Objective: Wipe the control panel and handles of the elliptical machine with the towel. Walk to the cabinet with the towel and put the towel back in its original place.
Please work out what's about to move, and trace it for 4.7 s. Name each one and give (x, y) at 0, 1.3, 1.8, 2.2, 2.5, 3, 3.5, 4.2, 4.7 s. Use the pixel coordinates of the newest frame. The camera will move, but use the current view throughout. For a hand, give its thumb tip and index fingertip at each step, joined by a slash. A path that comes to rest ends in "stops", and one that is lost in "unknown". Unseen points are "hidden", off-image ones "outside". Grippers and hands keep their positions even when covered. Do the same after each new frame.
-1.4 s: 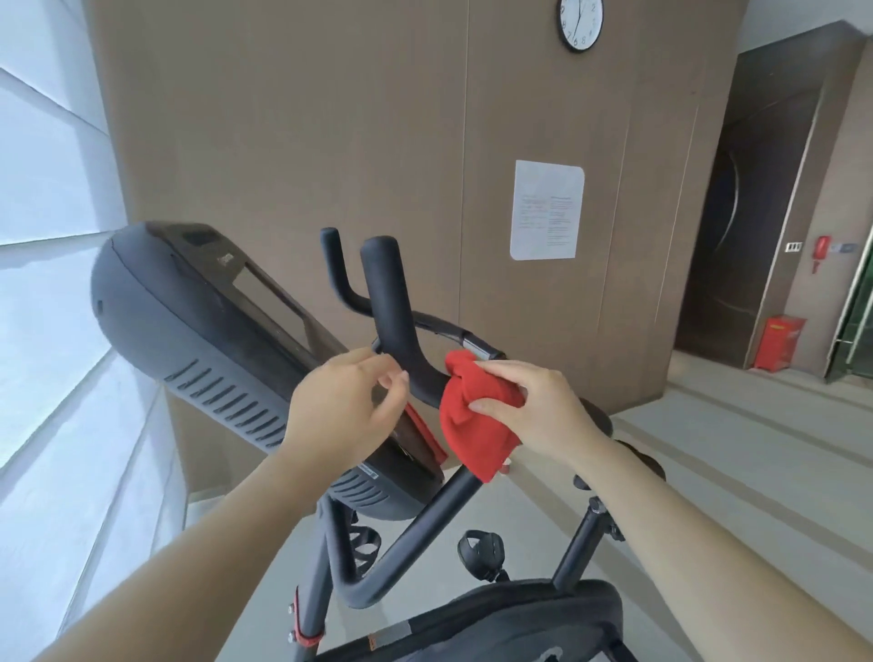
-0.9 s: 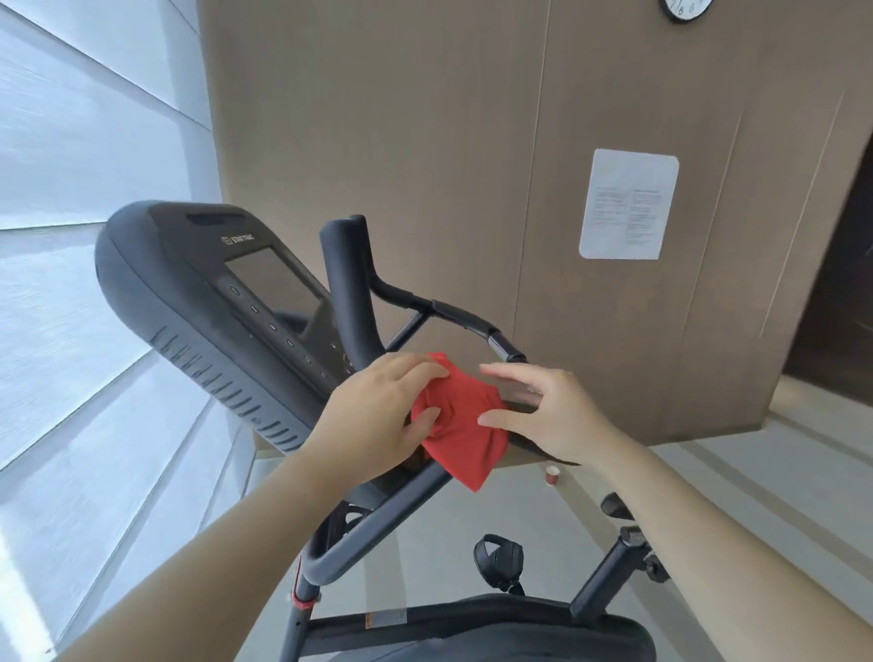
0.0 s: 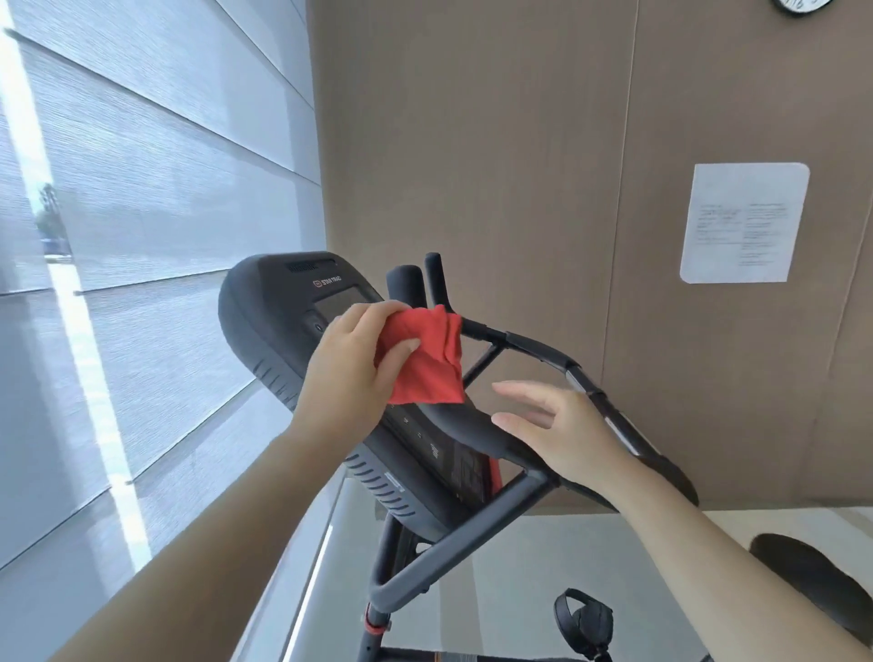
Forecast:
red towel: (424, 355) (412, 331) (414, 369) (426, 384) (458, 426) (505, 472) (501, 443) (541, 498) (500, 622)
left hand: (410, 337)/(405, 307) (407, 299)/(384, 287) (404, 333)/(395, 337) (409, 351)/(402, 363) (440, 391)/(429, 406) (495, 443)/(472, 454) (490, 432)/(483, 407) (553, 508)/(542, 483) (496, 600)/(498, 572)
right hand: (497, 416)/(489, 383) (524, 437)/(524, 419) (528, 439)/(523, 429) (536, 449)/(522, 435) (588, 461)/(554, 434) (603, 453)/(557, 435) (593, 454)/(558, 434) (593, 445)/(565, 440) (610, 487)/(593, 451)

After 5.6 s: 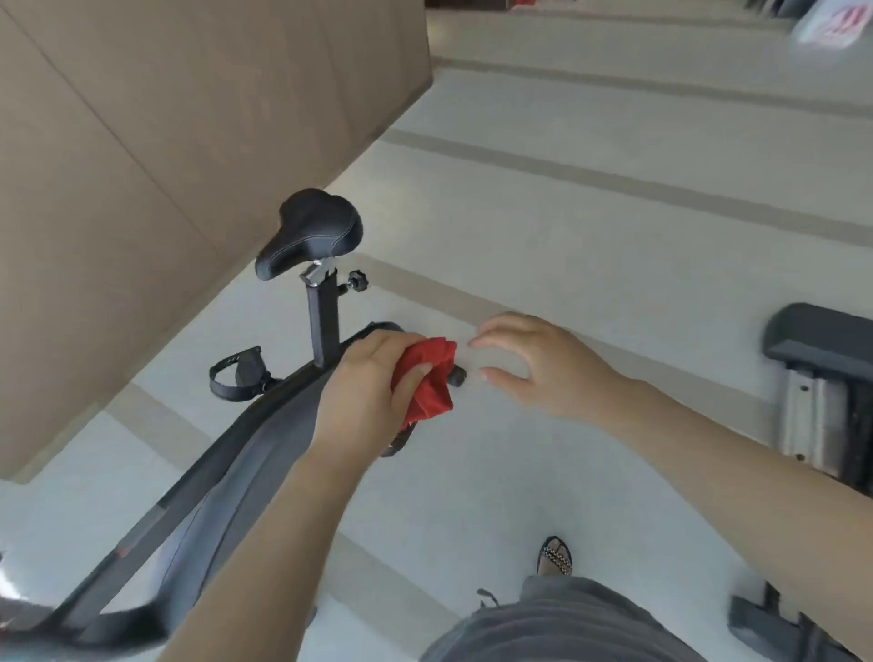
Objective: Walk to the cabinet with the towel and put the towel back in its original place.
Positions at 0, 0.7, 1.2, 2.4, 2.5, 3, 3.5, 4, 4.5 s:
red towel: (424, 378) (622, 149) (654, 38) outside outside outside outside outside outside
left hand: (424, 364)/(422, 341) (624, 129)/(622, 120) (658, 23)/(661, 21) outside outside outside outside outside outside
right hand: (482, 370)/(472, 348) (654, 165)/(648, 159) (684, 44)/(682, 45) outside outside outside outside outside outside

